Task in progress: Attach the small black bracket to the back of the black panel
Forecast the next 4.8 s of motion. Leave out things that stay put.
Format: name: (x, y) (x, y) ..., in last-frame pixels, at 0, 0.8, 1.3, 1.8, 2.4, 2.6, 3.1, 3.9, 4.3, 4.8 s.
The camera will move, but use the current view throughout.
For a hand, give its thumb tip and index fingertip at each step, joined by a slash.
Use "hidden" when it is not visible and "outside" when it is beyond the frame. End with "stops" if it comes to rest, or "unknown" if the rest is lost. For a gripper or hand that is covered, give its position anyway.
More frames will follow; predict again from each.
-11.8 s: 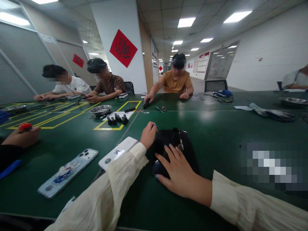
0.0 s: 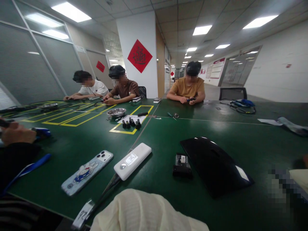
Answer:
glossy black panel: (214, 164) (214, 164) (214, 164) (221, 158) (211, 166) (211, 169) (221, 172) stops
small black bracket: (182, 165) (182, 165) (182, 165) (182, 165) (182, 165) (182, 165) (175, 168) (209, 146) (216, 147) (213, 150)

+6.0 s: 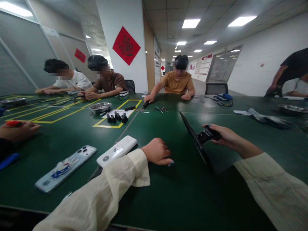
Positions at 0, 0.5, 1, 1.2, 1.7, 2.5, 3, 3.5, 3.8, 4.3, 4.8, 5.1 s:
glossy black panel: (196, 141) (195, 138) (196, 140) (193, 141) (191, 142) (190, 143) (190, 143) (190, 143) (188, 144) stops
small black bracket: (208, 135) (210, 142) hidden hidden hidden hidden hidden hidden hidden hidden hidden hidden
left hand: (173, 163)/(163, 157) (175, 162)/(167, 163) (170, 137)/(168, 144) (170, 134)/(170, 142) (168, 132)/(168, 139) (165, 131)/(167, 138) (166, 133)/(167, 139) (170, 136)/(170, 142) (174, 140)/(172, 147) (174, 141)/(172, 148) (175, 142)/(173, 149) (176, 143)/(173, 151)
right hand: (209, 127)/(203, 126) (204, 136)/(199, 135) (200, 137)/(195, 138) (198, 138)/(191, 140) (195, 138)/(186, 141) (195, 139)/(188, 140) unknown

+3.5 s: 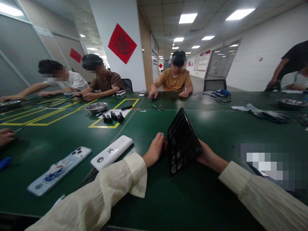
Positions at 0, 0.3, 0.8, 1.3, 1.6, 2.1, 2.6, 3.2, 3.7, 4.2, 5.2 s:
glossy black panel: (183, 142) (180, 143) (180, 144) (181, 144) (180, 145) (180, 144) (179, 144) (179, 144) (179, 144) (179, 144) (170, 143)
small black bracket: hidden hidden hidden hidden hidden hidden hidden (193, 147) (193, 147) (193, 147) (182, 142)
left hand: (165, 135)/(165, 141) (169, 139)/(168, 146) (169, 140)/(168, 147) (170, 141)/(168, 148) (171, 142)/(169, 150) (170, 142)/(169, 149) (171, 142)/(168, 149) (170, 142)/(168, 147) (170, 140)/(168, 148) (171, 141)/(169, 151) (169, 141)/(166, 151)
right hand: (190, 137)/(184, 140) (189, 138)/(185, 139) (188, 139)/(185, 140) (188, 139)/(183, 140) (188, 139)/(185, 140) (189, 139)/(185, 140) (188, 139)/(185, 140) (188, 139)/(186, 140) (188, 140)/(186, 140) (188, 140)/(186, 140) (189, 140)/(185, 132)

